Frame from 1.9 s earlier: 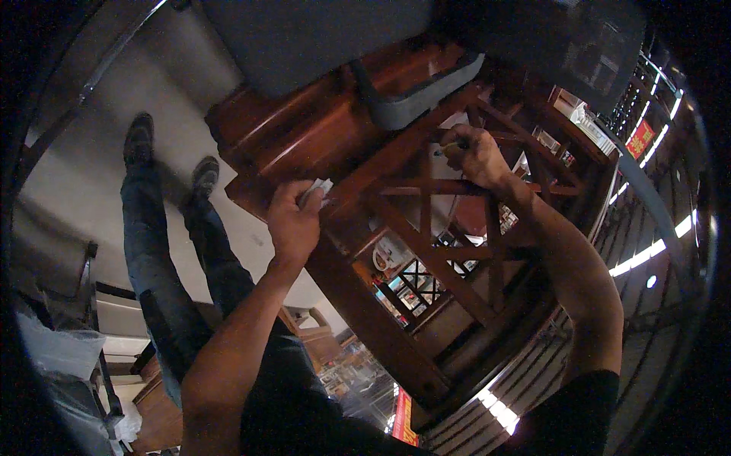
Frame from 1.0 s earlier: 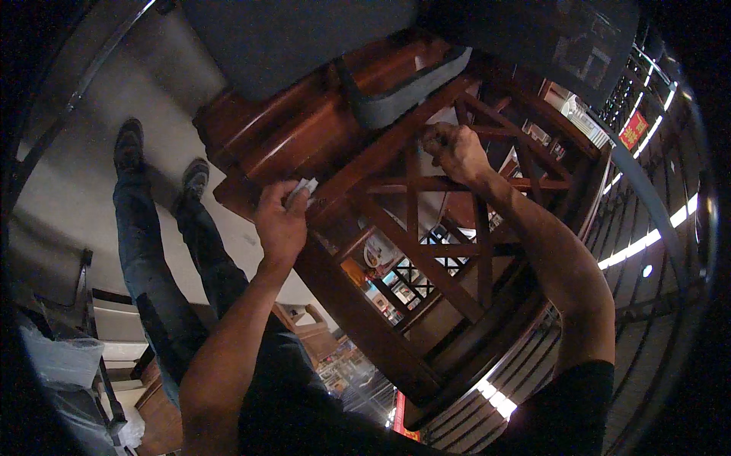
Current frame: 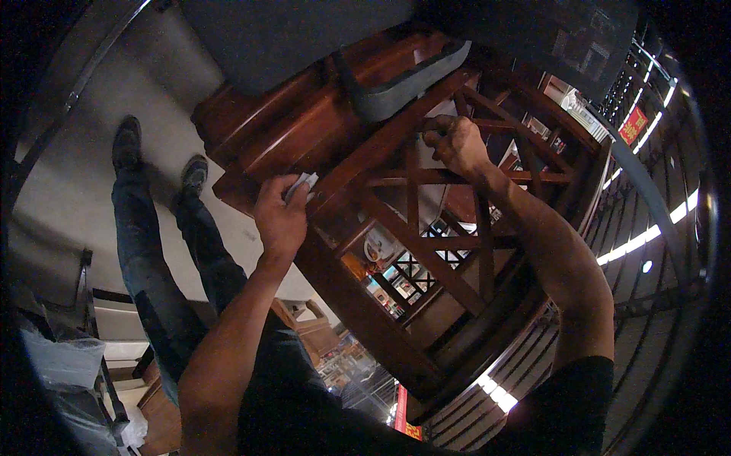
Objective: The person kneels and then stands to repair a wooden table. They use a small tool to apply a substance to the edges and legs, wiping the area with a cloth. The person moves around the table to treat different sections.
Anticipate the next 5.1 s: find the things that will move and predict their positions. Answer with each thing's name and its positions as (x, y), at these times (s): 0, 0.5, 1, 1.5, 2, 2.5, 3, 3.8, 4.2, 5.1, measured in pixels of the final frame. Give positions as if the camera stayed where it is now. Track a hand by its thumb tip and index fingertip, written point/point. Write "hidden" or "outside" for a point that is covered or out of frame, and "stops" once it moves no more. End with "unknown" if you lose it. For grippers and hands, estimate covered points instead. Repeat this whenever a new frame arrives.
small white cloth: (303, 185) (323, 169) (366, 138) (399, 134) (279, 180) (169, 195) (166, 191) (166, 190) (165, 188) (398, 143)
repair crayon with yellow and blue wrapper: (428, 136) (584, 135) (577, 209) (560, 202) (464, 144) (417, 147) (412, 146) hidden hidden (561, 224)
left hand: (304, 187)/(298, 180) (326, 172)/(317, 162) (368, 141)/(362, 136) (394, 134)/(388, 125) (276, 185)/(270, 180) (167, 200)/(162, 194) (164, 194)/(159, 189) (163, 193)/(158, 188) (165, 191)/(160, 186) (397, 140)/(393, 132)
right hand: (426, 136)/(428, 133) (589, 151)/(584, 134) (584, 220)/(583, 203) (565, 212)/(565, 202) (471, 150)/(465, 142) (421, 150)/(418, 140) (411, 149)/(419, 143) (415, 149)/(417, 142) (414, 149)/(413, 144) (563, 230)/(567, 220)

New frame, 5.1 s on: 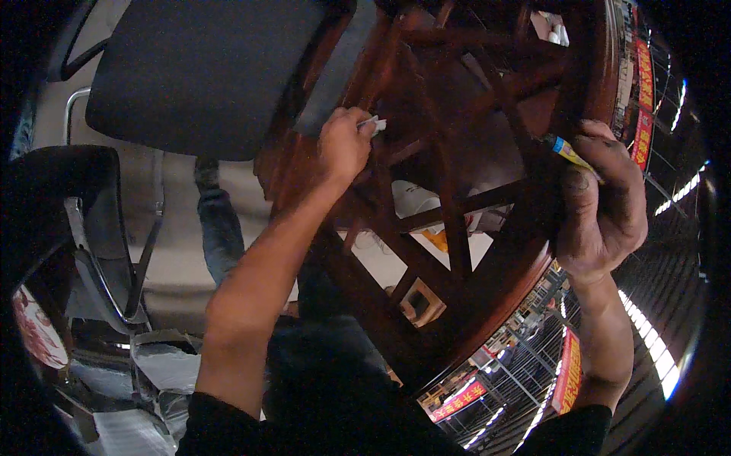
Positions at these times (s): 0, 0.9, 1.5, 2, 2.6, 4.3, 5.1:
small white cloth: (376, 124) (386, 147) (392, 144) (342, 163) (313, 181) hidden (187, 281)
repair crayon with yellow and blue wrapper: (570, 154) (563, 165) (562, 161) (554, 165) (539, 157) hidden (293, 386)
left hand: (371, 122)/(365, 117) (376, 142)/(378, 137) (385, 155)/(390, 143) (335, 164)/(338, 154) (313, 191)/(319, 172) (142, 235)/(140, 222) (203, 269)/(200, 268)
right hand: (579, 165)/(583, 143) (571, 178)/(574, 154) (573, 179)/(573, 152) (562, 184)/(564, 160) (546, 181)/(554, 159) outside (297, 388)/(294, 388)

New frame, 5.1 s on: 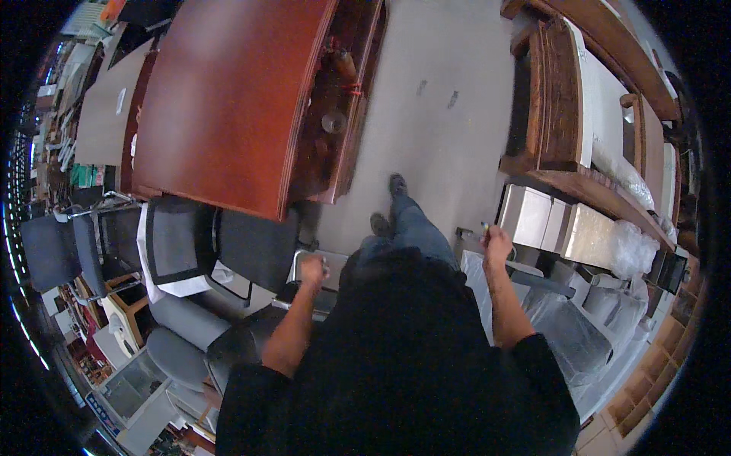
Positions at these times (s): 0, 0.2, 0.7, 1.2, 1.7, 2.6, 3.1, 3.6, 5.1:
small white cloth: (326, 268) (328, 266) (364, 193) (413, 76) (384, 12) outside outside outside hidden
repair crayon with yellow and blue wrapper: (485, 227) (491, 230) (523, 161) (490, 56) outside outside outside outside hidden
left hand: (319, 256)/(323, 257) (323, 253)/(326, 258) (359, 181)/(364, 188) (418, 59)/(415, 61) outside outside outside outside outside
right hand: (492, 224)/(489, 227) (495, 229)/(491, 231) (525, 163)/(522, 161) (496, 61)/(495, 63) outside outside outside outside outside

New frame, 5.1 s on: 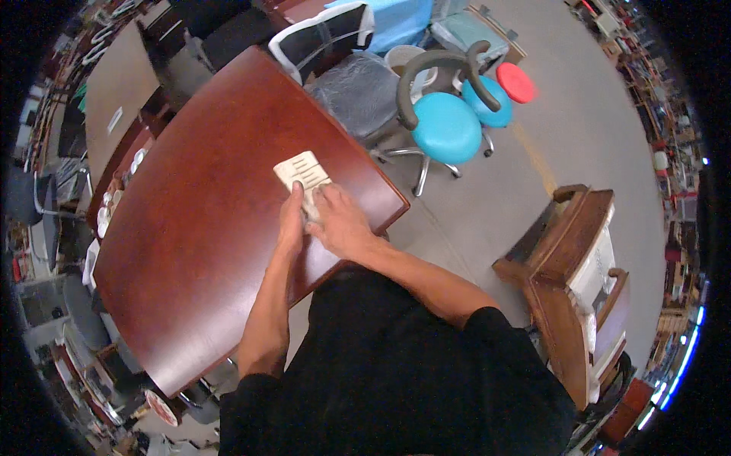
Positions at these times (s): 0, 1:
cream plastic crayon case: (304, 182) (522, 249)
left hand: (303, 185)/(314, 189) (520, 207)/(519, 223)
right hand: (312, 226)/(319, 192) (522, 259)/(513, 253)

